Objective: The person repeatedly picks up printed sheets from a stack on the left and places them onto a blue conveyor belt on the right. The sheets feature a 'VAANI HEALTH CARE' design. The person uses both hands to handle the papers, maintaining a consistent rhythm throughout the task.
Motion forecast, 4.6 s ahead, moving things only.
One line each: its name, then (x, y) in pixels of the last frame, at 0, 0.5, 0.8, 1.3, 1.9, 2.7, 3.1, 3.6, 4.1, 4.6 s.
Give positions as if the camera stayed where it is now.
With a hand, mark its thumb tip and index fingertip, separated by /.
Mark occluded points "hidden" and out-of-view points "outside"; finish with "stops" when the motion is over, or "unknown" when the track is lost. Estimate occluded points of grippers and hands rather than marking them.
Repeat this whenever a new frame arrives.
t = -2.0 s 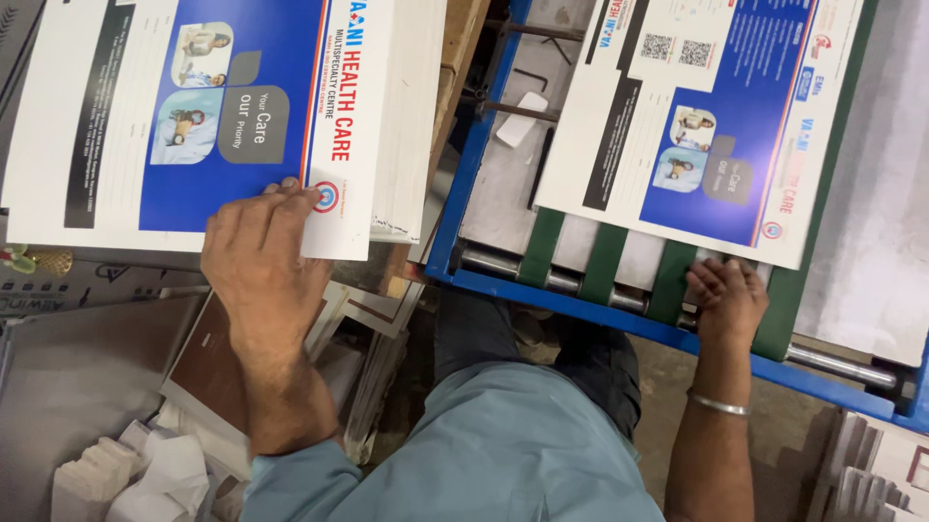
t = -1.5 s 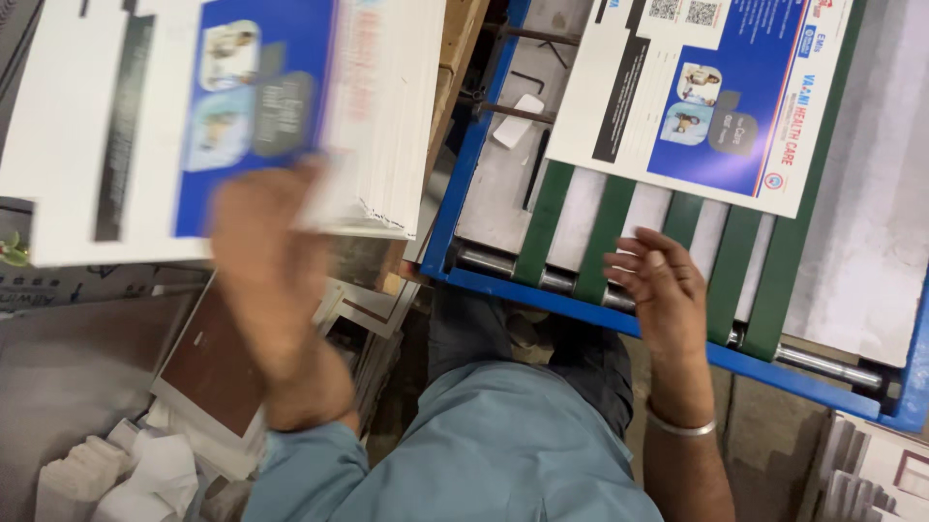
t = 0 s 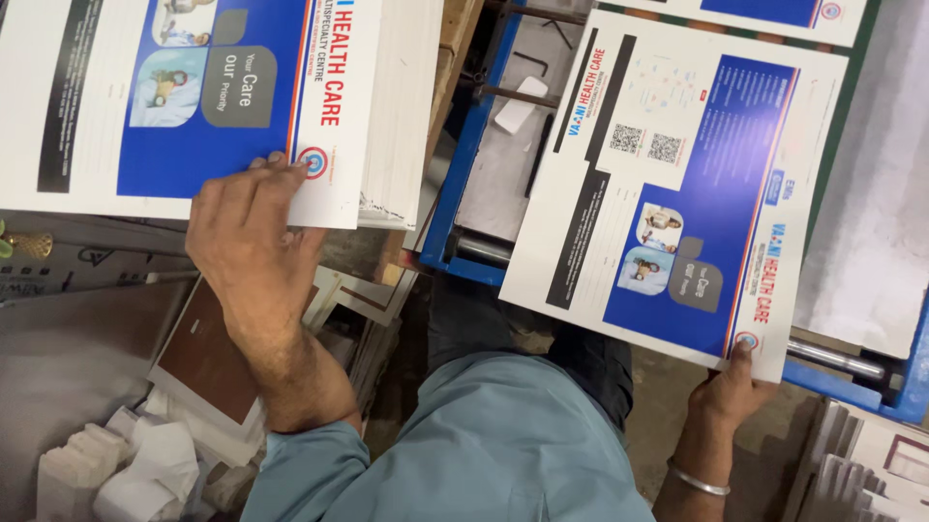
printed health care sheet: (676, 191) (692, 135) (720, 92) (720, 92) (720, 92) (720, 92) (720, 92) hidden hidden hidden
printed health care sheet: (181, 94) (186, 96) (186, 92) (294, 120) (617, 133) (681, 205) (685, 170) (695, 122) (797, 11) (797, 11)
printed health care sheet: hidden hidden hidden (28, 78) (28, 78) (186, 86) (188, 91) (191, 100) (185, 95) (375, 156)
left hand: (327, 209)/(299, 174) (328, 208)/(302, 178) (313, 222)/(295, 176) (427, 260)/(432, 208) (393, 238)/(355, 170) (331, 201)/(316, 151) (332, 202)/(318, 161) (339, 210)/(321, 166) (281, 215)/(274, 148) (540, 323)/(539, 246)
right hand: (744, 339)/(758, 322) (749, 272)/(759, 264) (729, 282)/(722, 272) (609, 296)/(590, 258) (726, 258)/(741, 240) (736, 349)/(749, 334) (750, 308)/(763, 297) (736, 282)/(729, 275) (702, 279)/(693, 267) (578, 262)/(569, 220)

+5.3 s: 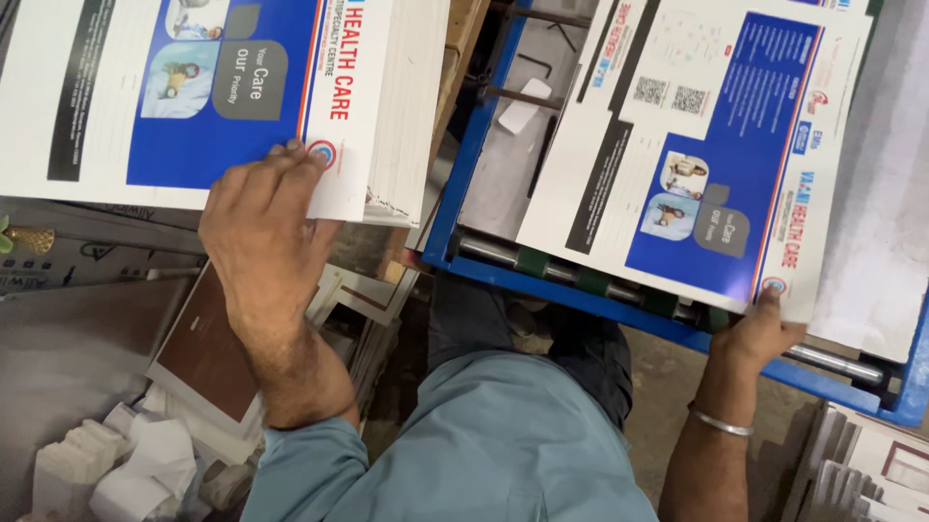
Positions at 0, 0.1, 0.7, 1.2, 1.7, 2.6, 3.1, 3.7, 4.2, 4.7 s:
printed health care sheet: (691, 145) (693, 153) (684, 182) (697, 128) (750, 84) (750, 84) (750, 84) (750, 84) hidden hidden
printed health care sheet: (189, 90) (190, 90) (198, 86) (195, 89) (164, 89) (557, 125) (706, 164) (686, 170) (691, 123) (777, 0)
printed health care sheet: hidden hidden hidden hidden (324, 126) (324, 126) (189, 89) (195, 78) (187, 89) (188, 92)
left hand: (336, 200)/(313, 159) (337, 200)/(313, 166) (329, 207)/(311, 172) (333, 210)/(316, 169) (251, 187)/(250, 137) (428, 280)/(399, 207) (336, 197)/(313, 153) (332, 197)/(312, 164) (333, 195)/(315, 163) (290, 200)/(292, 145)
right hand: (773, 282)/(785, 271) (769, 293)/(781, 282) (750, 331)/(761, 315) (747, 271)/(748, 261) (688, 277)/(678, 266) (687, 230)/(698, 208) (760, 307)/(781, 299) (738, 324)/(754, 315) (752, 266)/(756, 259) (714, 287)/(704, 279)

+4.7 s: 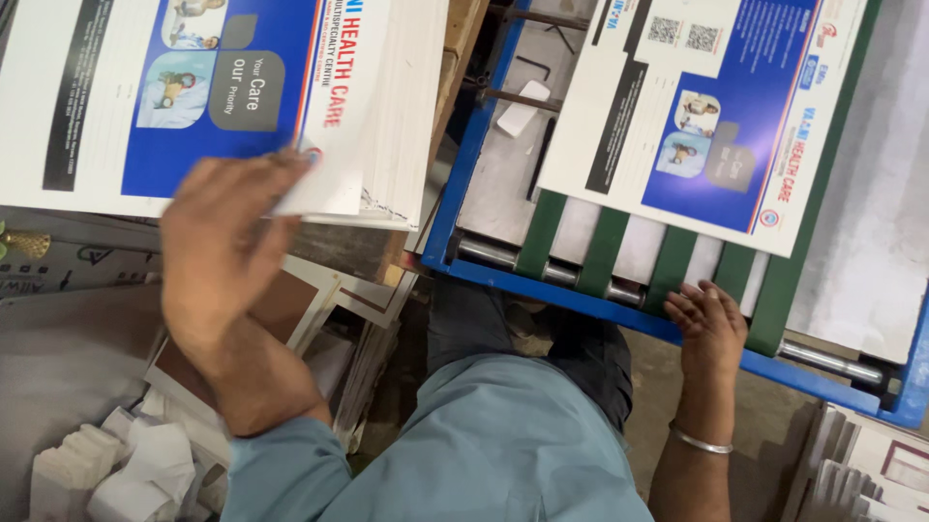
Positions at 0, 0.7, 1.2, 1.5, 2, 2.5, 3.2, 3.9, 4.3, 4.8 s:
printed health care sheet: (189, 94) (426, 156) (700, 144) (698, 175) (680, 178) (695, 125) (748, 16) stops
printed health care sheet: hidden (82, 96) (177, 92) (190, 96) (195, 87) (192, 92) (380, 139) (686, 135) (685, 180) (672, 196)
printed health care sheet: hidden hidden hidden hidden hidden hidden (74, 86) (184, 94) (196, 94) (191, 88)
left hand: (291, 201)/(292, 147) (520, 364)/(511, 284) (336, 202)/(313, 148) (327, 197)/(317, 165) (328, 202)/(314, 169) (330, 212)/(317, 167) (527, 294)/(538, 233) (326, 204)/(314, 148) (351, 207)/(317, 168) (350, 193)/(311, 170)
right hand: (715, 288)/(705, 280) (619, 237)/(613, 210) (779, 283)/(796, 268) (774, 323)/(785, 312) (753, 322)/(765, 312) (741, 279)/(736, 268) (582, 288)/(571, 238) (765, 274)/(782, 261) (755, 326)/(771, 312) (743, 342)/(759, 327)

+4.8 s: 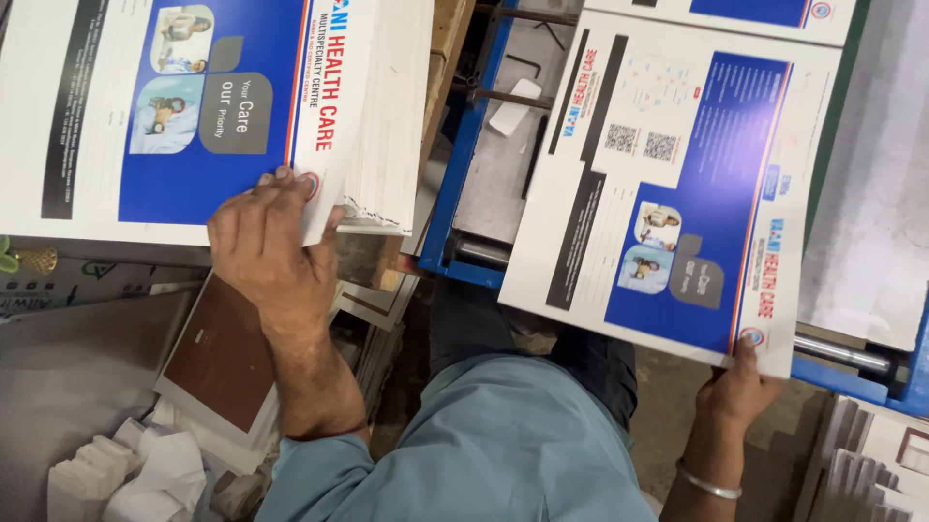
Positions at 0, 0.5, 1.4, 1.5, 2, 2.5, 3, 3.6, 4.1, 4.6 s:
printed health care sheet: (671, 191) (688, 138) (731, 78) (731, 78) (731, 78) (731, 78) (731, 78) hidden hidden hidden
printed health care sheet: (177, 104) (186, 111) (368, 154) (390, 161) (691, 124) (682, 186) (674, 191) (688, 122) (710, 84) (710, 84)
printed health care sheet: hidden hidden (61, 113) (61, 113) (162, 100) (180, 99) (185, 100) (176, 106) (171, 101) (347, 167)
left hand: (342, 202)/(303, 181) (337, 213)/(293, 181) (538, 324)/(531, 249) (524, 337)/(507, 256) (338, 208)/(296, 153) (328, 210)/(301, 176) (326, 220)/(303, 182) (329, 213)/(300, 172) (263, 202)/(250, 145) (544, 322)/(535, 237)
right hand: (745, 337)/(761, 321) (736, 285)/(737, 274) (576, 266)/(569, 214) (602, 241)/(599, 204) (779, 262)/(798, 250) (762, 333)/(775, 319) (754, 335)/(764, 323) (745, 276)/(738, 268) (701, 276)/(690, 264) (587, 248)/(574, 214)

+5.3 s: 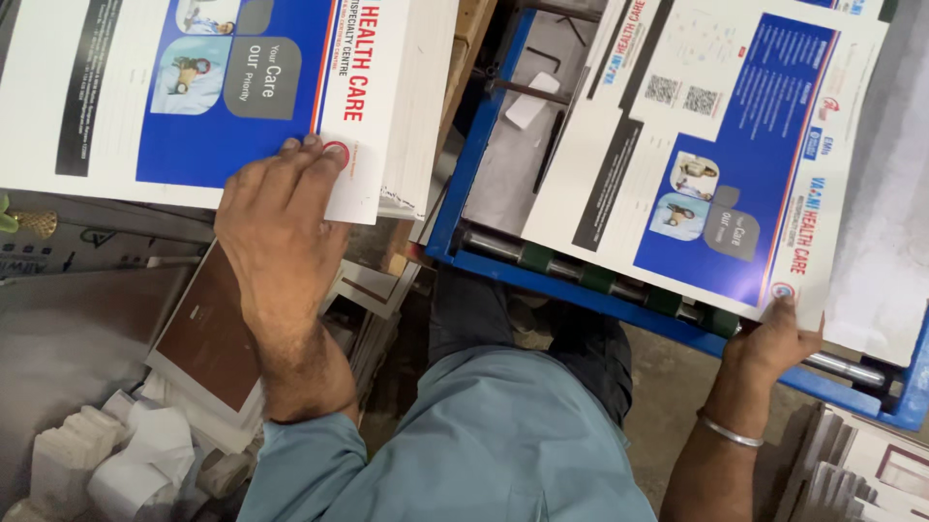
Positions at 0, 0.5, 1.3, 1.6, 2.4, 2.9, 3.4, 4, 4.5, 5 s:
printed health care sheet: (703, 148) (691, 192) (712, 128) (755, 88) (755, 88) (755, 88) (755, 88) hidden hidden hidden
printed health care sheet: (203, 90) (205, 83) (205, 93) (198, 89) (468, 144) (724, 157) (686, 205) (700, 143) (720, 97) (720, 97)
printed health care sheet: hidden hidden hidden hidden (114, 76) (193, 79) (204, 68) (198, 77) (198, 83) (363, 140)
left hand: (336, 194)/(332, 149) (327, 195)/(306, 157) (332, 197)/(311, 167) (313, 208)/(300, 159) (505, 331)/(491, 250) (340, 195)/(312, 151) (328, 197)/(314, 157) (340, 196)/(314, 164) (316, 210)/(305, 158) (512, 286)/(520, 239)
right hand: (785, 288)/(805, 276) (746, 355)/(755, 338) (757, 284)/(752, 275) (725, 287)/(719, 278) (643, 242)/(658, 208) (782, 293)/(798, 286) (731, 356)/(746, 343) (750, 288)/(765, 275) (717, 289)/(708, 281) (587, 296)/(570, 245)

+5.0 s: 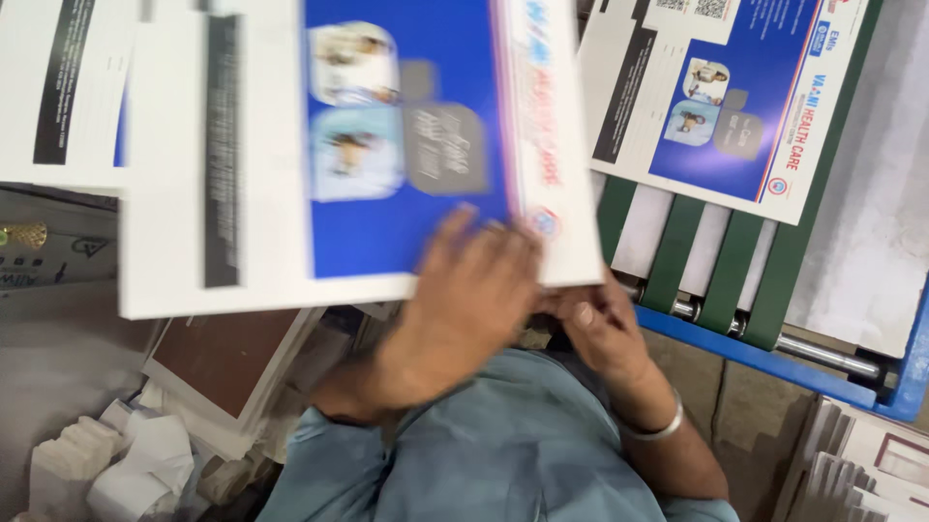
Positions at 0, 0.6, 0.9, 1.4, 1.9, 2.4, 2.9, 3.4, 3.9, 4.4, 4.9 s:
printed health care sheet: (360, 142) (618, 123) (701, 159) (684, 201) (697, 147) (725, 92) (725, 92) (725, 92) (725, 92) (725, 92) hidden
printed health care sheet: (61, 87) (61, 87) (191, 88) (201, 79) (195, 87) (194, 89) (142, 63) (458, 118) (710, 139) (677, 195) (695, 137)
printed health care sheet: hidden hidden hidden hidden hidden hidden (313, 84) (313, 84) (178, 64) (196, 63) (195, 63)
left hand: (511, 287)/(519, 240) (389, 211)/(336, 138) (338, 199)/(322, 159) (332, 202)/(317, 164) (329, 203)/(319, 169) (336, 206)/(309, 159) (235, 153)/(231, 105) (546, 330)/(542, 245) (331, 179)/(300, 136) (332, 183)/(312, 149) (331, 178)/(312, 153)
right hand: (587, 297)/(569, 246) (727, 255)/(741, 237) (767, 304)/(778, 292) (729, 358)/(744, 345) (754, 290)/(767, 280) (738, 280)/(733, 272) (677, 246)/(668, 229) (631, 216)/(635, 186) (780, 277)/(796, 268) (731, 339)/(750, 325) (754, 277)/(770, 267)

